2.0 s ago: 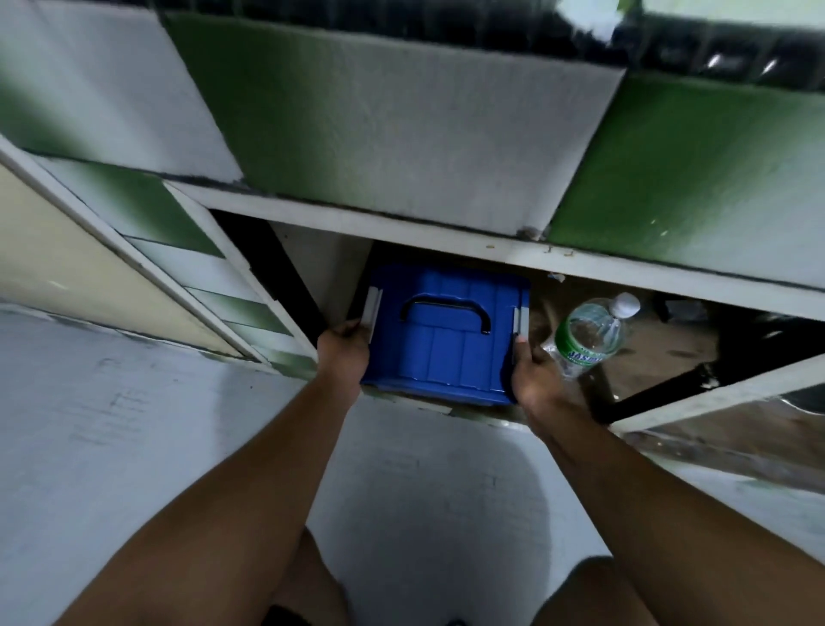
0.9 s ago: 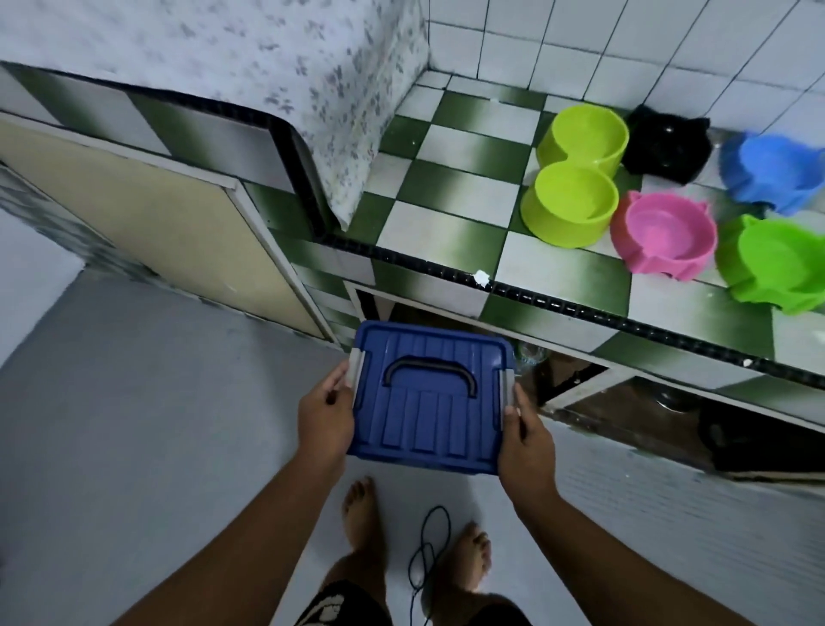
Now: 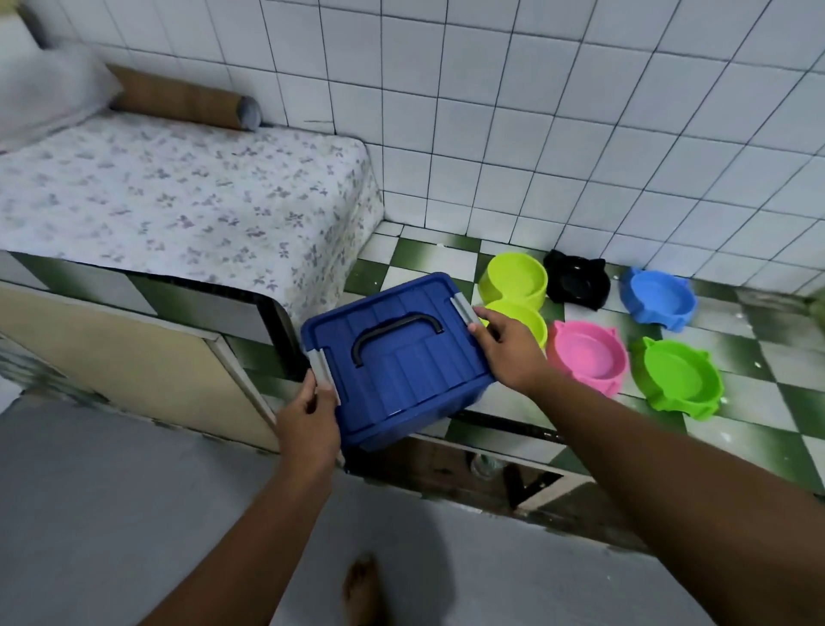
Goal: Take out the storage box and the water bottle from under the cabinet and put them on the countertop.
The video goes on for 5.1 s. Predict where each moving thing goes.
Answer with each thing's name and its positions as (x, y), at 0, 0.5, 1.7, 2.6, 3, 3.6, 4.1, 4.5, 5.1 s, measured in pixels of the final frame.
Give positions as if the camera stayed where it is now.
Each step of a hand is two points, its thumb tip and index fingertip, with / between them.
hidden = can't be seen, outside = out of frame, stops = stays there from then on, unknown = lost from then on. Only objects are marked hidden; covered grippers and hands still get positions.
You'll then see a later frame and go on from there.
blue plastic storage box: (402, 377) (398, 344) (384, 319) (392, 300) (375, 298) stops
blue box lid with black handle: (398, 358) (395, 325) (385, 299) (391, 281) (385, 275) stops
clear water bottle with green label: (485, 465) (485, 465) (485, 465) (485, 465) (485, 465) (485, 465) (485, 465) (495, 459) (492, 448)
left hand: (322, 378)/(307, 364) (360, 343)/(332, 338) (396, 322)/(379, 332) (410, 317)/(411, 330) (456, 349)/(454, 354) (551, 460)/(553, 463) (487, 500)/(493, 500) (476, 483)/(474, 473) (493, 480)/(474, 443)
right hand: (473, 322)/(473, 309) (452, 271)/(447, 264) (424, 231)/(414, 227) (434, 292)/(433, 278) (480, 331)/(480, 312) (603, 466)/(597, 450) (516, 526)/(512, 504) (503, 464)/(511, 448) (497, 448)/(502, 440)

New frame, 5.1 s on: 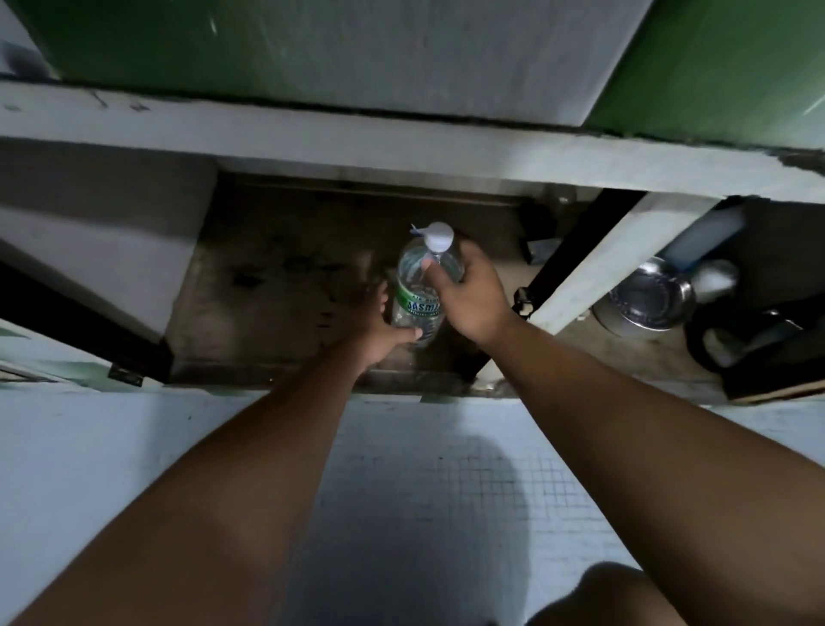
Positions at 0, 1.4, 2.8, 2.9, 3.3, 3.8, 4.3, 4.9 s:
clear water bottle with green label: (421, 290) (454, 341) hidden hidden hidden hidden hidden outside
left hand: (427, 338)/(389, 286) (477, 417)/(440, 341) unknown
right hand: (421, 261)/(431, 249) (481, 288)/(483, 238) unknown

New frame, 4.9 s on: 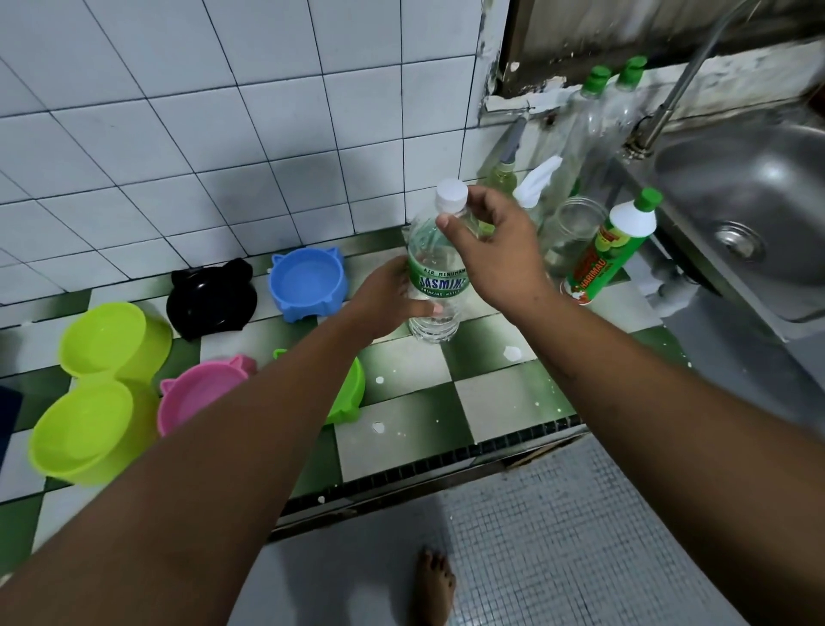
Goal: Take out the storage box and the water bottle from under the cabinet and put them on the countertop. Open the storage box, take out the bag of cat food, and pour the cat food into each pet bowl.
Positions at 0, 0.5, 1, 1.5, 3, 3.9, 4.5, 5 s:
clear water bottle with green label: (438, 268) (440, 267) (452, 259) (452, 259) hidden hidden hidden hidden
left hand: (437, 321)/(427, 272) (432, 302)/(412, 255) (303, 340)/(290, 319) (93, 426)/(91, 412) outside outside outside outside
right hand: (444, 217)/(454, 197) (427, 229)/(472, 200) (300, 319)/(309, 292) (103, 436)/(102, 423) outside outside outside outside

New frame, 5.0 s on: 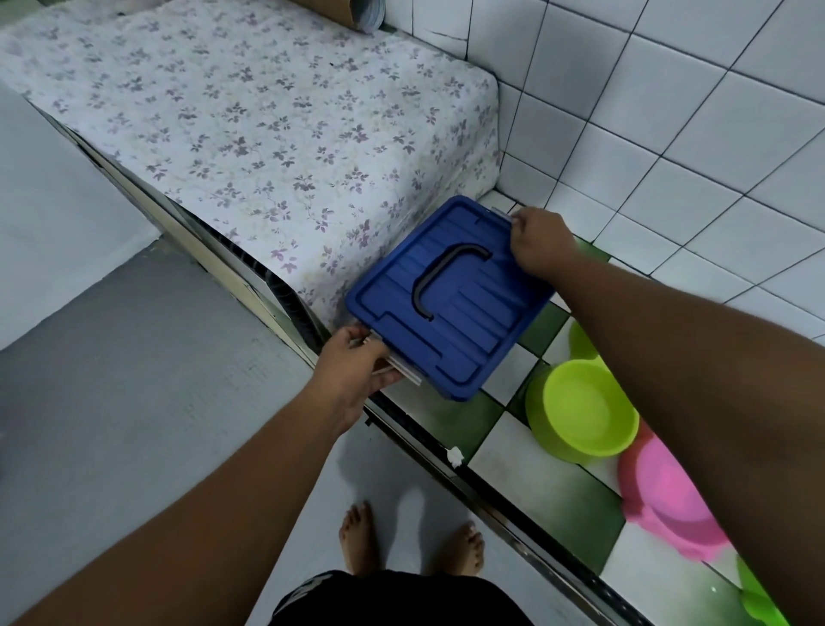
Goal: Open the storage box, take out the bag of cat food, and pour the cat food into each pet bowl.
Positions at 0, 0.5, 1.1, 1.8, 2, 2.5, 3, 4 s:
blue box lid with black handle: (452, 294) (452, 294) (449, 295) (462, 276) (463, 257) (349, 170) (283, 143) (278, 147)
left hand: (394, 350)/(382, 330) (373, 312)/(367, 312) (377, 309)/(361, 291) (370, 270)/(358, 265) (365, 250)/(350, 245) (244, 166)/(234, 166) (222, 151)/(200, 148) (386, 175)/(381, 153)
right hand: (518, 219)/(516, 231) (491, 240)/(498, 233) (549, 244)/(561, 243) (573, 224)/(565, 236) (581, 210)/(574, 223) (466, 122)/(465, 118) (380, 106)/(396, 95) (481, 183)/(492, 181)

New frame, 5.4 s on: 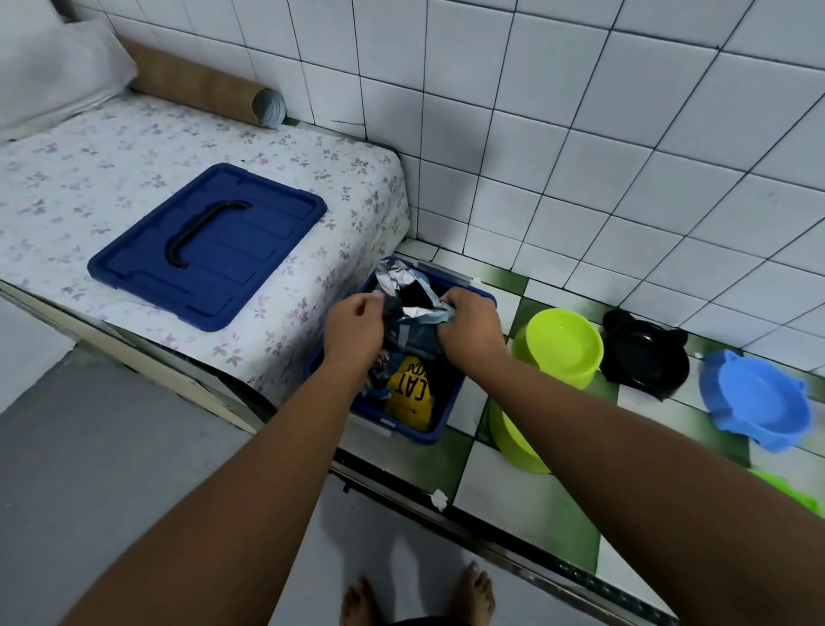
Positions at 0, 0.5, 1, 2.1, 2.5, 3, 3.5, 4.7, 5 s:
open light-blue foil cat food bag: (412, 314) (417, 310) (434, 285) (730, 315) (777, 339) (796, 370) (775, 375) (779, 376) (772, 371)
left hand: (377, 290)/(391, 303) (385, 335)/(349, 302) (403, 318)/(392, 274) (750, 366)/(704, 316) (784, 384)/(745, 342) (824, 410)/(784, 389) (803, 410)/(764, 396) (799, 364)/(760, 377) (798, 365)/(756, 374)
right hand: (449, 317)/(436, 309) (449, 306)/(437, 301) (474, 280)/(454, 256) outside outside outside (821, 340)/outside (788, 329)/(795, 304) (774, 322)/(780, 299)

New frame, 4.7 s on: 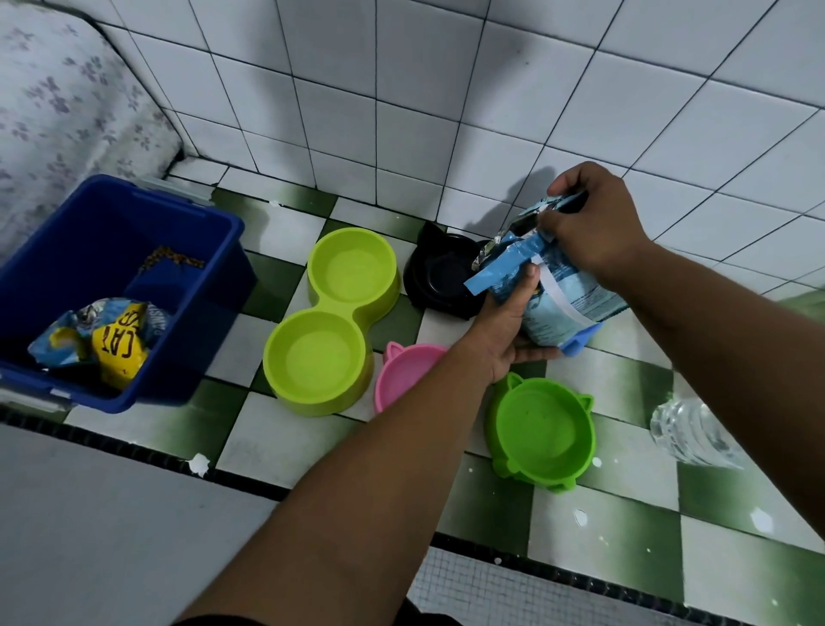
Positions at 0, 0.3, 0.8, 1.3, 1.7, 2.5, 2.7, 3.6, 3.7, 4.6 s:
left hand: (546, 261)/(542, 281) (545, 262)/(537, 279) (539, 266)/(535, 281) (536, 264)/(539, 282) (534, 260)/(543, 283) (526, 266)/(535, 290) (536, 259)/(542, 285) (536, 260)/(539, 291) (548, 264)/(541, 289) (546, 280)/(525, 263)
right hand: (548, 223)/(552, 193) (536, 216)/(540, 189) (528, 211)/(533, 189) (527, 214)/(530, 192) (519, 216)/(523, 194) (516, 220)/(523, 200) (520, 214)/(528, 195) (520, 220)/(529, 203) (533, 222)/(538, 203) (601, 223)/(626, 209)

